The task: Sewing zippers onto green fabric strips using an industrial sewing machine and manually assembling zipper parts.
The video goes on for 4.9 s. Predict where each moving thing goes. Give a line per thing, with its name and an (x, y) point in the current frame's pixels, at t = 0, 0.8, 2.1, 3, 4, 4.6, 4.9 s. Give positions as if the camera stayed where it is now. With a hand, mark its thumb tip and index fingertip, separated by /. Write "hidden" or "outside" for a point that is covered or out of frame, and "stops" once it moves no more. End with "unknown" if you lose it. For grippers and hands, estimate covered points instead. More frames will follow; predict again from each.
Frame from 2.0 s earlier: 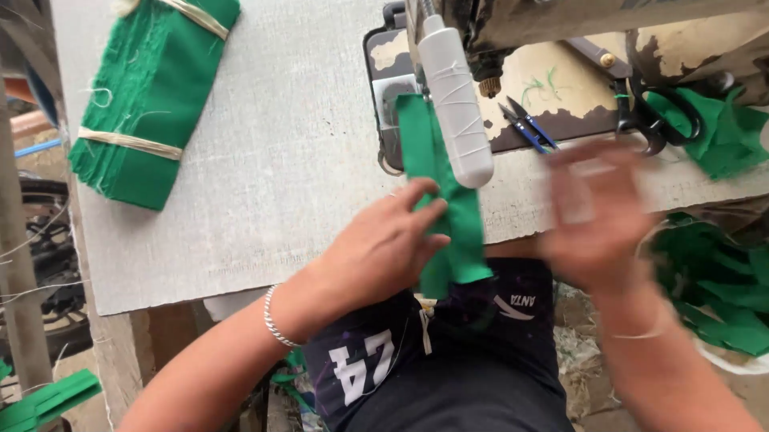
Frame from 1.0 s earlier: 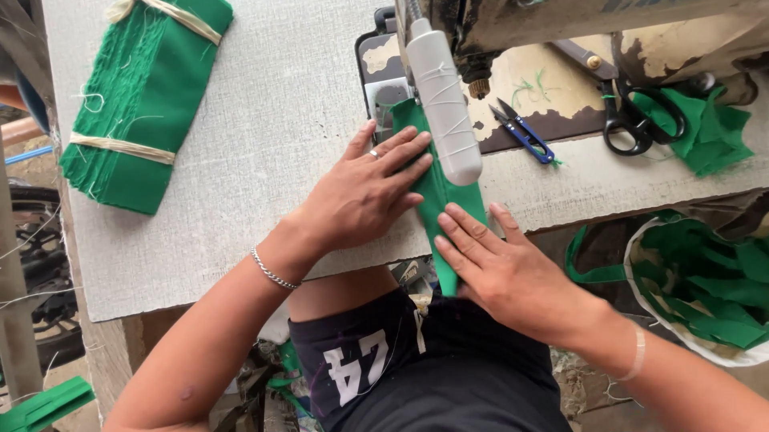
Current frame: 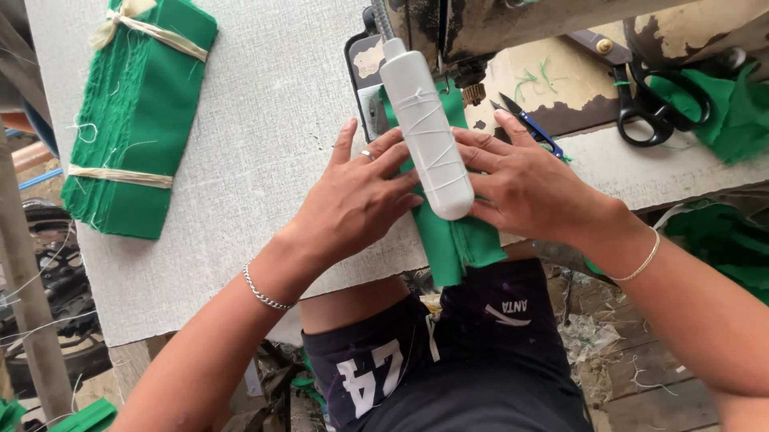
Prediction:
green fabric strip with zipper: (437, 198) (437, 171) (410, 134) (383, 64) (382, 53) (379, 51) (377, 48)
left hand: (416, 205)/(432, 171) (455, 285)/(447, 250) (428, 246)/(434, 217) (429, 165)/(414, 146) (417, 135)/(413, 135) (415, 140)/(408, 151) (407, 130)/(401, 141)
right hand: (454, 208)/(439, 174) (472, 255)/(460, 244) (446, 249)/(451, 209) (439, 143)/(449, 131) (438, 145)/(441, 139) (436, 142)/(445, 137) (430, 138)/(437, 134)

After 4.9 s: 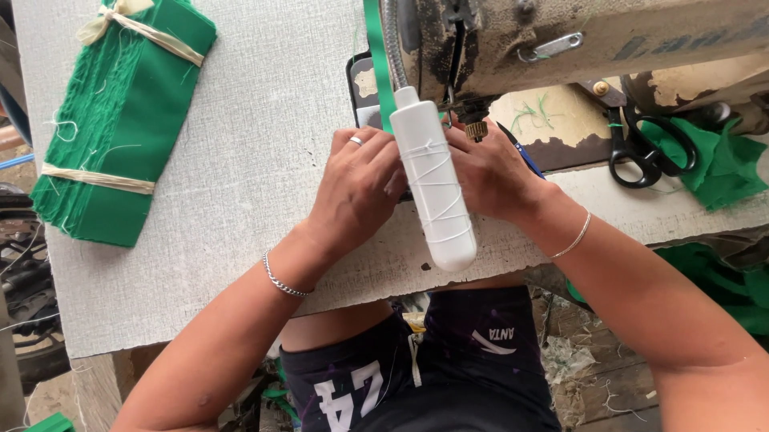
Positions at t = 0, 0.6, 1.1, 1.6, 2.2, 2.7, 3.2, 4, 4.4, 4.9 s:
green fabric strip with zipper: (382, 74) (381, 70) (384, 79) (384, 87) (387, 84) (387, 87) (387, 98) (384, 82) (385, 83) (379, 71)
left hand: (406, 158)/(399, 169) (411, 160)/(400, 169) (412, 162)/(404, 175) (411, 192)/(409, 193) (392, 194)/(396, 196) (393, 210)/(402, 199) (395, 198)/(406, 184) (417, 194)/(414, 174) (418, 185)/(413, 165) (415, 153)/(404, 159)
right hand: (428, 166)/(435, 163) (431, 166)/(439, 163) (428, 171)/(441, 176) (444, 170)/(443, 184) (472, 174)/(464, 189) (491, 145)/(454, 159) (455, 188)/(451, 173) (470, 153)/(452, 154) (452, 162)/(466, 182) (437, 149)/(449, 160)

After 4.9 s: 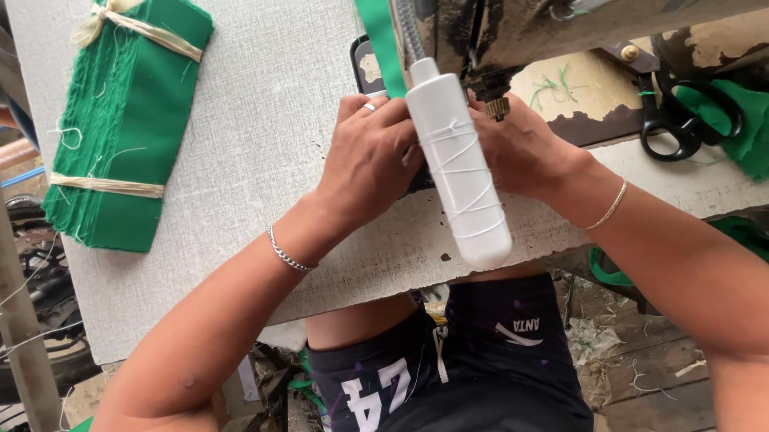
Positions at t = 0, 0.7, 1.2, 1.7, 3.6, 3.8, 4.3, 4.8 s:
green fabric strip with zipper: (384, 50) (432, 97) (438, 99) (430, 104) (388, 52) (388, 50) (386, 54) (383, 48)
left hand: (428, 136)/(416, 144) (415, 132)/(415, 148) (412, 125)/(407, 144) (418, 154)/(411, 153) (401, 140)/(413, 123) (389, 135)/(415, 116) (388, 133)/(413, 120) (385, 130)/(406, 121)
right hand: (451, 130)/(463, 141) (443, 129)/(436, 120) (447, 125)/(444, 125) (444, 129)/(446, 141) (466, 125)/(487, 119) (509, 89)/(544, 127) (690, 180)/(661, 185) outside/(752, 178)

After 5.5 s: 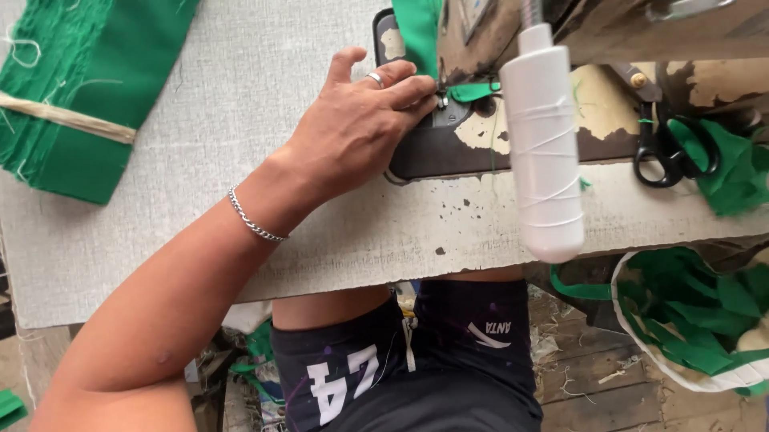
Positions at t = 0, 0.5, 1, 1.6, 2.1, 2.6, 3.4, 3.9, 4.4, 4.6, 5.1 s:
green fabric strip with zipper: (419, 34) (422, 30) (342, 27) (338, 35) (322, 74) (324, 95) (323, 103) (313, 100) (308, 84) (283, 83) (299, 170)
blue thread snips: (593, 171) (593, 171) (593, 171) (593, 171) (593, 171) (593, 171) hidden hidden hidden hidden (436, 213)
left hand: (405, 106)/(432, 100) (373, 96)/(430, 84) (393, 112)/(406, 120) (405, 143)/(418, 92) (419, 144)/(427, 94) (430, 111)/(424, 122) (424, 149)/(440, 131) (424, 152)/(438, 133) (423, 133)/(436, 97) (411, 129)/(411, 74) (375, 229)/(363, 182)

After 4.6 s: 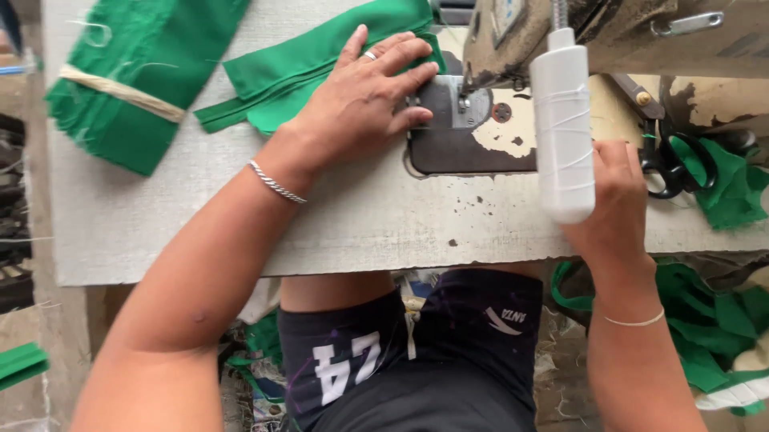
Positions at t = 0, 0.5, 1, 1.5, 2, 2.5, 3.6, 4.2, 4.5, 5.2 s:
green fabric strip with zipper: (318, 72) (327, 149) (330, 151) (297, 232) (266, 221) (235, 206) (255, 200) (250, 203) (286, 211) (409, 222)
blue thread snips: hidden (461, 161) (500, 178) (391, 187) (441, 161) (464, 173) (402, 204) (631, 126) (619, 153) (619, 153)
left hand: (429, 121)/(432, 72) (391, 208)/(383, 165) (401, 112)/(402, 67) (332, 194)/(325, 165) (302, 224)/(311, 205) (349, 203)/(350, 183) (370, 271)/(374, 242) (342, 274)/(343, 214) (277, 219)/(274, 190) (316, 242)/(287, 189)
right hand: (579, 180)/(583, 181) (462, 170)/(472, 141) (496, 187)/(503, 161) (399, 198)/(397, 167) (442, 176)/(447, 151) (460, 184)/(468, 159) (426, 222)/(410, 206) (573, 165)/(619, 135) (394, 276)/(391, 227) (471, 305)/(466, 247)

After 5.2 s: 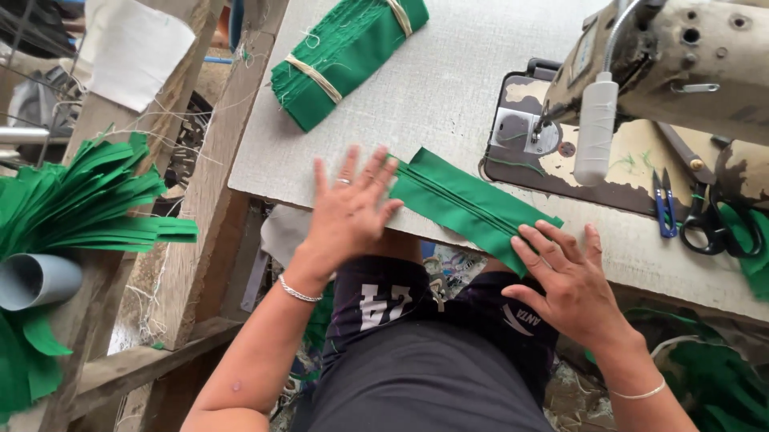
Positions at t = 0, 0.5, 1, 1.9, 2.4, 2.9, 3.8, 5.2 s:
green fabric strip with zipper: (471, 210) (467, 198) (482, 199) (483, 211) (486, 203) (501, 201) (515, 201) (515, 203)
blue thread snips: (664, 205) (664, 205) (664, 205) (664, 205) (667, 207) (495, 205) (460, 180) (446, 180)
left hand: (400, 202)/(390, 161) (392, 198)/(390, 176) (371, 178)/(364, 180) (403, 174)/(397, 180) (413, 158)/(394, 174) (429, 167)/(420, 167) (434, 163)/(430, 167) (419, 169)/(418, 174)
right hand: (504, 289)/(512, 239) (430, 267)/(431, 209) (443, 265)/(443, 204) (521, 223)/(531, 193) (649, 218)/(665, 209) (513, 201)/(499, 186) (454, 183)/(454, 168) (449, 187)/(448, 172)

